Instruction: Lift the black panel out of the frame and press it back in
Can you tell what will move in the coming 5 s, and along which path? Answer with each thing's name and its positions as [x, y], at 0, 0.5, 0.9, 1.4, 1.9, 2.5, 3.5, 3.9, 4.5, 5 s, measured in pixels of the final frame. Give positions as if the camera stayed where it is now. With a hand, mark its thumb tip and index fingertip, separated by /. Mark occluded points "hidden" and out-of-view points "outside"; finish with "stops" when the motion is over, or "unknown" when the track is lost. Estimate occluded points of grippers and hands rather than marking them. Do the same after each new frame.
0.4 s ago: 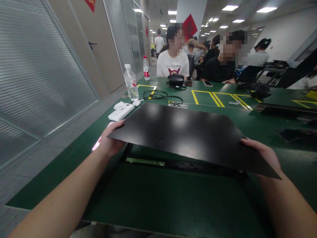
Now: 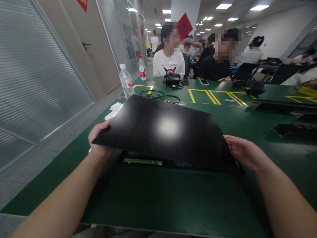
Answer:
thin black rectangular panel: [166, 129] [168, 128] [165, 128] [165, 128] [170, 130] [172, 131] [175, 131] stops
left hand: [110, 121]/[116, 117] [118, 121]/[125, 118] [114, 120]/[121, 119] [117, 122]/[120, 119] [127, 126]/[132, 113] [131, 127]/[137, 115] [134, 129]/[140, 119] [135, 130]/[141, 120] stops
right hand: [224, 141]/[219, 136] [227, 138]/[228, 131] [226, 138]/[225, 131] [225, 137]/[224, 133] [226, 137]/[225, 135] [227, 138]/[226, 135] [226, 138]/[225, 136] [224, 139]/[225, 138] [224, 139]/[223, 139] [224, 140]/[222, 140]

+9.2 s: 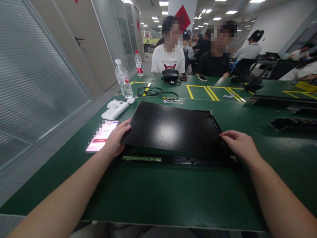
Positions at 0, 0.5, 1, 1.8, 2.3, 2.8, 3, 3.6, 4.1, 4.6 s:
left hand: [132, 126]/[137, 119] [133, 127]/[136, 119] [132, 125]/[136, 119] [137, 132]/[136, 127] [138, 134]/[136, 130] [137, 135]/[135, 131] [137, 136]/[135, 131] [142, 148]/[142, 132] [135, 153]/[143, 138] [136, 154]/[142, 141]

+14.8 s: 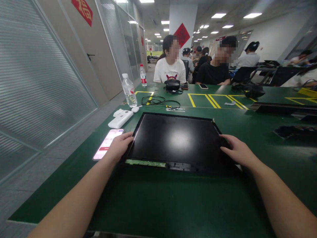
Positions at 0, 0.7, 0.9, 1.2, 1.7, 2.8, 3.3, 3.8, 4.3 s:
thin black rectangular panel: [179, 138] [179, 139] [177, 139] [176, 139] [176, 140] [176, 137] [189, 134] [232, 128] [259, 125]
left hand: [133, 137]/[136, 133] [142, 139]/[139, 132] [142, 138]/[140, 133] [137, 143]/[139, 135] [141, 137]/[138, 136] [144, 138]/[140, 129] [140, 134]/[138, 129] [141, 138]/[141, 134] [146, 150]/[143, 139]
right hand: [221, 145]/[217, 136] [219, 145]/[218, 141] [219, 145]/[217, 136] [218, 144]/[217, 134] [217, 145]/[216, 135] [221, 140]/[220, 138] [242, 132]/[235, 136] unknown

